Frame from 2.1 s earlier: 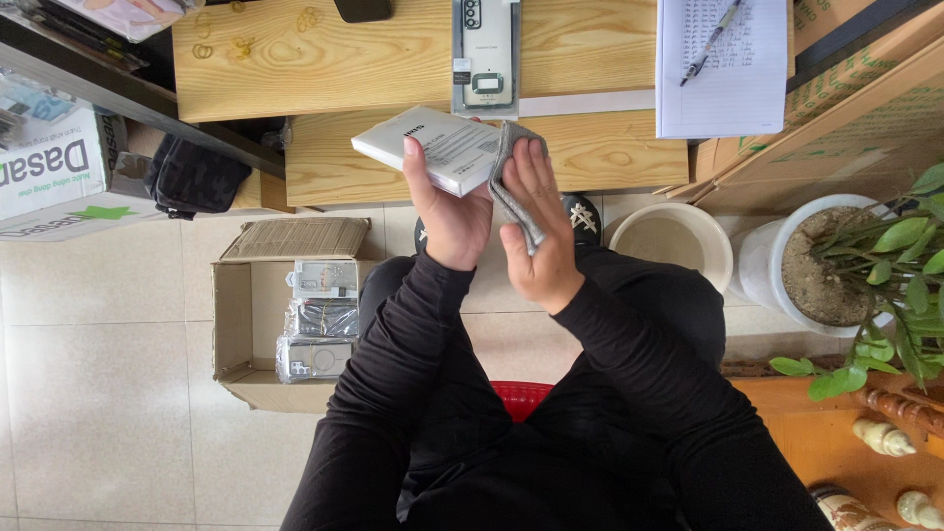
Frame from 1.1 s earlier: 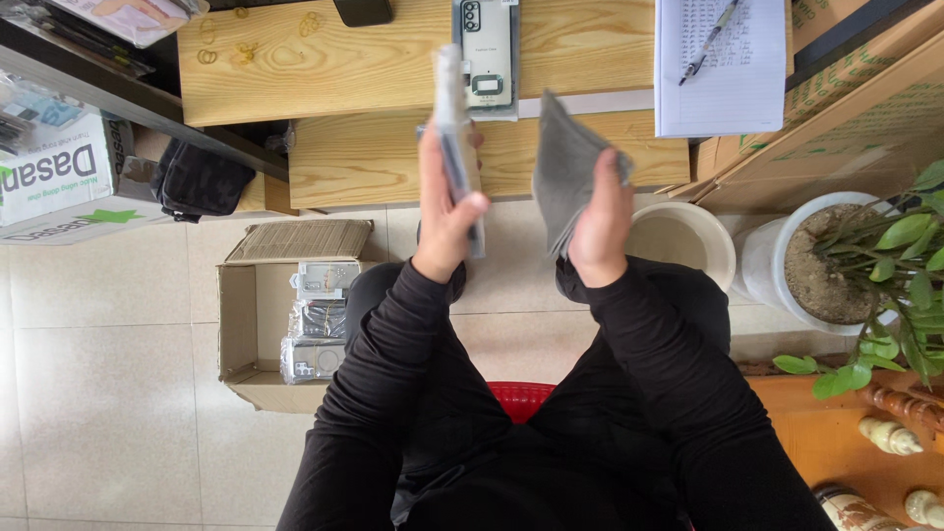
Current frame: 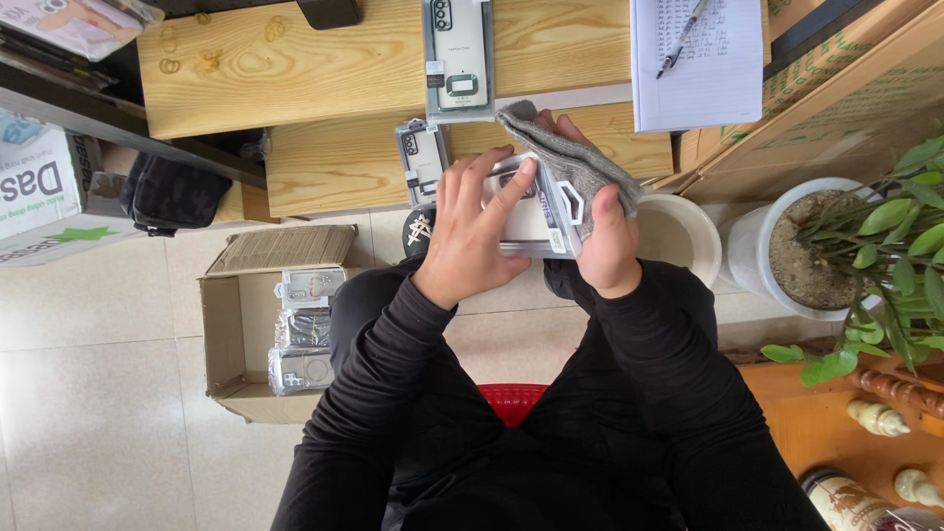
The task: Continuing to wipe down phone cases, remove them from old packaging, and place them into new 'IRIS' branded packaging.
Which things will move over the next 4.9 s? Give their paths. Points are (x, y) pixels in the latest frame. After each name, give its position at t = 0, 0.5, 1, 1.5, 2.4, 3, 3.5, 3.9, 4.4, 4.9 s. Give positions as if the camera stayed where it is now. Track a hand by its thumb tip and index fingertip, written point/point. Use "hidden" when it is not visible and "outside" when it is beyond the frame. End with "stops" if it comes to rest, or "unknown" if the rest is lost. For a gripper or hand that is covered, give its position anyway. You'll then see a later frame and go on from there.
IRIS phone case package: (519, 211) (479, 170) (455, 157) (458, 163) (483, 185) (450, 157) (458, 153) (463, 157) (448, 189) (478, 212)
gray cleaning cloth: (572, 159) (563, 172) (539, 178) (542, 189) (539, 134) (516, 165) (564, 171) (557, 87) (554, 74) (552, 74)
white plastic hang tab: (569, 202) (539, 170) (494, 140) (516, 143) (502, 119) (493, 103) (499, 122) (471, 109) (427, 88) (499, 109)
left hand: (517, 250)/(532, 165) (490, 221)/(501, 140) (468, 197)/(448, 116) (463, 209)/(468, 128) (507, 234)/(511, 150) (485, 206)/(441, 122) (487, 202)/(439, 116) (497, 225)/(441, 120) (427, 218)/(467, 132) (454, 194)/(517, 201)
right hand: (612, 195)/(562, 130) (594, 178)/(547, 126) (558, 207)/(544, 171) (535, 197)/(527, 155) (534, 170)/(526, 123) (521, 209)/(502, 170) (624, 118)/(602, 124) (621, 61)/(582, 57) (584, 85)/(596, 98) (502, 156)/(505, 134)

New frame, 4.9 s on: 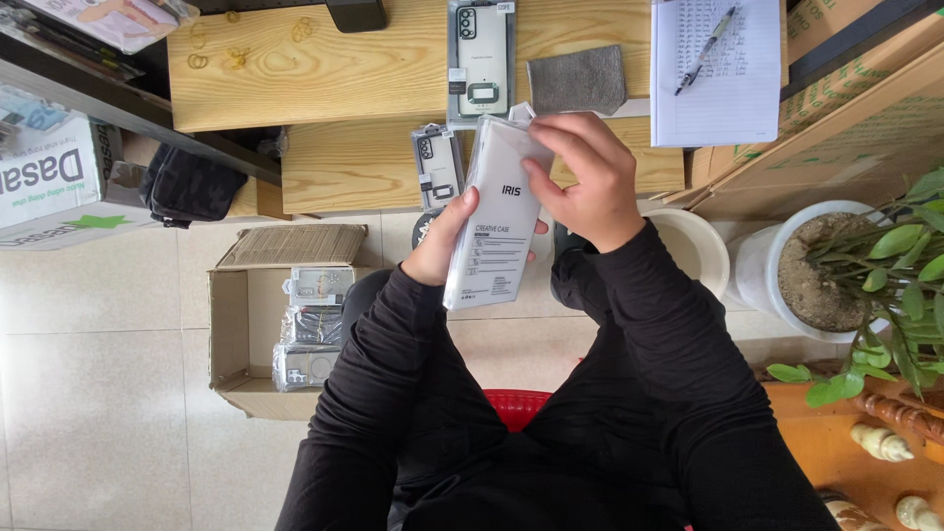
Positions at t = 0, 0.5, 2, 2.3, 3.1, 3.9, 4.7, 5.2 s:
IRIS phone case package: (496, 214) (494, 216) (509, 227) (508, 221) (512, 204) (513, 202) (390, 112) (380, 86)
white plastic hang tab: (522, 115) (535, 126) (529, 139) (529, 144) (524, 140) (553, 149) (604, 214) (618, 145)
left hand: (474, 195)/(534, 206) (466, 182)/(545, 208) (526, 245)/(527, 148) (536, 249)/(531, 148) (540, 255)/(525, 149) (539, 255)/(520, 154) (346, 120)/(363, 109) (364, 116)/(368, 116)
right hand: (524, 160)/(528, 138) (550, 151)/(534, 144) (550, 145)/(551, 150) (548, 142)/(559, 155) (529, 185)/(542, 141) (559, 194)/(584, 132) (644, 251)/(615, 174) (658, 167)/(612, 125)

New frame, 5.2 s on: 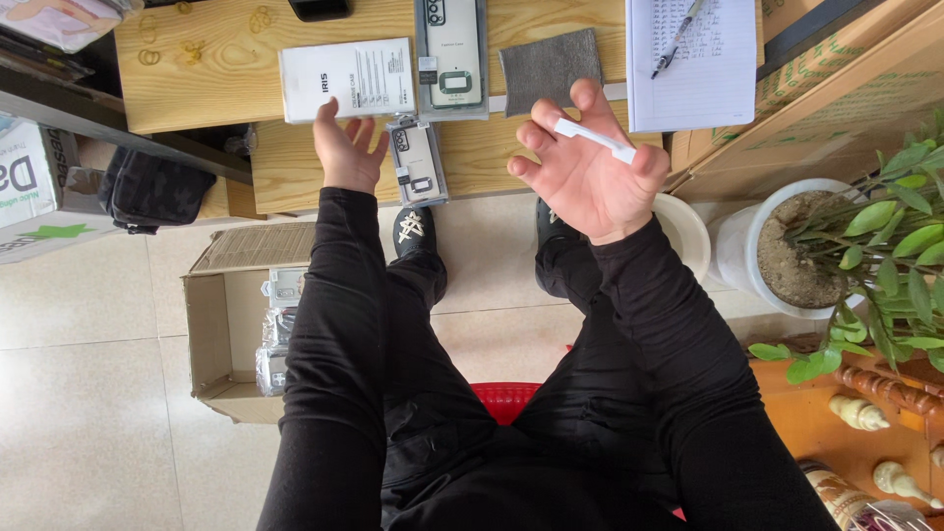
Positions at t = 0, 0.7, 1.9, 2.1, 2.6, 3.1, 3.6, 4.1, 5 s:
gray cleaning cloth: (550, 71) (550, 71) (555, 83) (571, 107) (490, 139) (507, 144) (496, 184) (528, 172) (546, 160)
white plastic hang tab: (594, 140) (508, 167) (460, 166) (469, 161) (480, 155) (489, 151) (475, 125) (492, 146) (502, 144)
left hand: (332, 113)/(337, 112) (495, 173)/(493, 191) (455, 163)/(458, 181) (462, 159)/(459, 176) (482, 156)/(488, 160) (488, 153)/(491, 156) (468, 144)/(468, 148) (485, 155)/(480, 156) (510, 175)/(489, 159)
right hand: (636, 163)/(588, 119) (487, 190)/(522, 130) (574, 83)/(586, 88) (590, 71)/(596, 75) (482, 176)/(489, 143) (499, 174)/(499, 142) (502, 157)/(505, 190) (531, 125)/(540, 158) (557, 117)/(561, 137)

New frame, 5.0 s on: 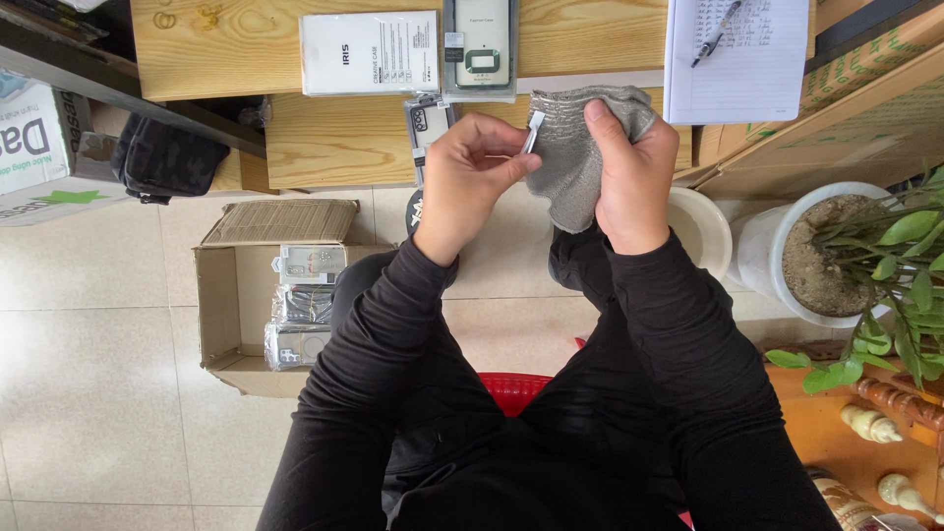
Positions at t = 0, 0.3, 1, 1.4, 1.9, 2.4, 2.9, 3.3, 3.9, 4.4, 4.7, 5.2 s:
gray cleaning cloth: (578, 153) (576, 153) (554, 179) (563, 196) (577, 203) (572, 208) (564, 215) (566, 210) (563, 201) (571, 200) (570, 211) (581, 188)
white plastic hang tab: (533, 133) (500, 131) (515, 155) (515, 158) (541, 161) (543, 160) (541, 167) (542, 165) (540, 158) (526, 143) (528, 153) (547, 159)
left hand: (538, 166)/(517, 149) (514, 157)/(506, 134) (531, 194)/(525, 157) (528, 197)/(526, 148) (551, 208)/(543, 154) (555, 204)/(547, 151) (559, 202)/(542, 158) (559, 199)/(540, 155) (558, 196)/(541, 151) (539, 191)/(525, 136) (532, 190)/(530, 141) (552, 203)/(549, 156)
right hand: (594, 107)/(596, 129) (598, 110)/(602, 111) (552, 164)/(566, 142) (575, 176)/(584, 153) (553, 171)/(561, 161) (557, 167)/(556, 164) (553, 176)/(569, 151) (550, 175)/(578, 143) (547, 162)/(579, 139) (553, 169)/(566, 142) (576, 158)/(570, 154) (556, 172)/(565, 170)

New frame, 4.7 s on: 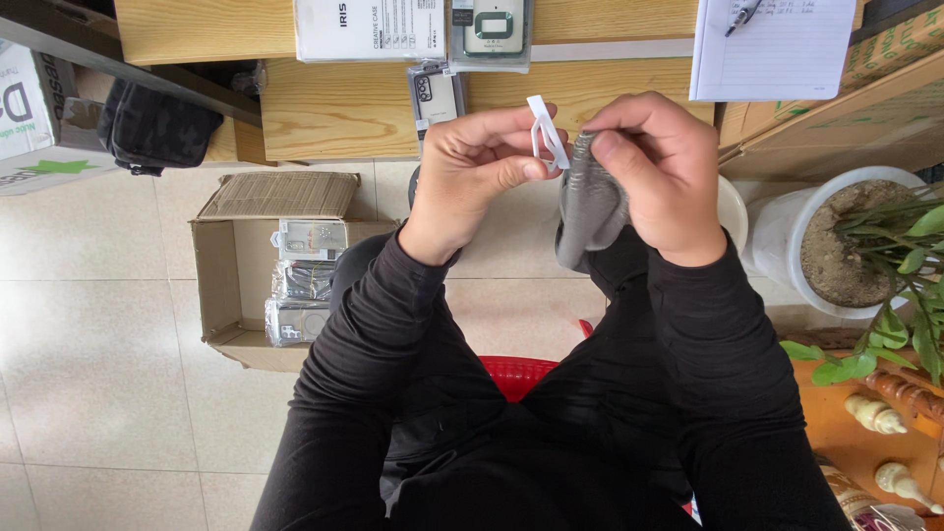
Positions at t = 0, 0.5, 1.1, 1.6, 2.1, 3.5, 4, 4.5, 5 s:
gray cleaning cloth: (588, 199) (602, 174) (595, 172) (584, 168) (577, 166) (575, 173) (608, 162) (615, 139) (613, 139)
white plastic hang tab: (546, 134) (567, 141) (558, 126) (554, 130) (532, 124) (540, 138) (540, 124) (565, 146) (575, 138)
left hand: (549, 176)/(548, 121) (569, 191)/(568, 137) (568, 178)/(565, 129) (563, 176)/(558, 126) (552, 156)/(521, 134) (561, 165)/(522, 152) (546, 143)/(521, 135) (580, 181)/(555, 155) (586, 182)/(587, 158)
right hand: (599, 140)/(592, 135) (576, 156)/(586, 154) (577, 136)/(582, 144) (566, 156)/(590, 142) (569, 142)/(593, 123) (588, 123)/(583, 129) (638, 95)/(630, 90) (601, 108)/(602, 102) (593, 121)/(596, 103)

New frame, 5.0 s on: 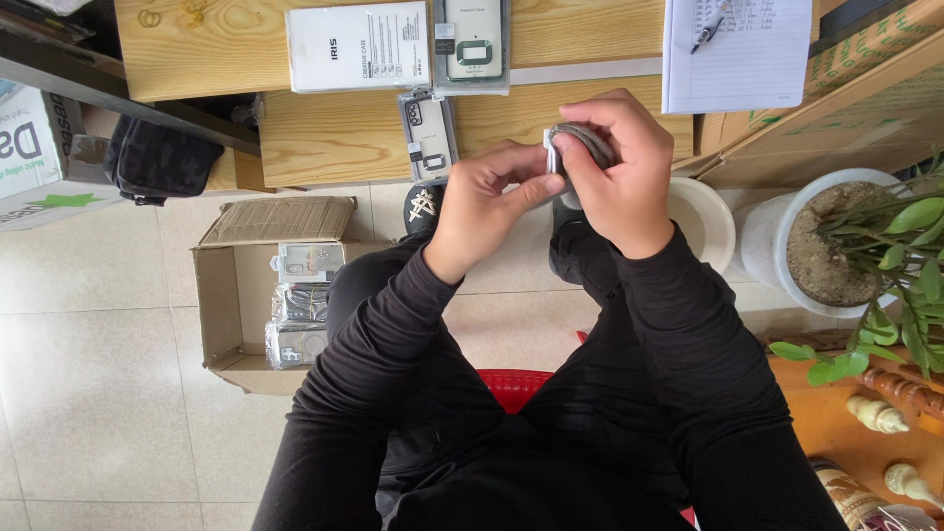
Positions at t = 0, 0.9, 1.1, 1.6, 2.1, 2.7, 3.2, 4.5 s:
gray cleaning cloth: (584, 150) (577, 167) (580, 166) (575, 168) (589, 148) (547, 184) (554, 143) (557, 154)
white plastic hang tab: (550, 152) (546, 164) (544, 156) (547, 184) (532, 143) (533, 145) (534, 131) (525, 150)
left hand: (562, 192)/(563, 169) (546, 199)/(555, 174) (544, 193)/(550, 172) (558, 211)/(559, 190) (540, 180)/(540, 144) (549, 171)/(535, 131) (541, 154)/(525, 126) (544, 189)/(517, 121)
right hand: (565, 136)/(567, 119) (552, 142)/(564, 138) (555, 139)/(561, 137) (540, 149)/(544, 153) (588, 123)/(600, 106) (559, 129)/(563, 115) (569, 126)/(562, 115) (576, 118)/(574, 107)

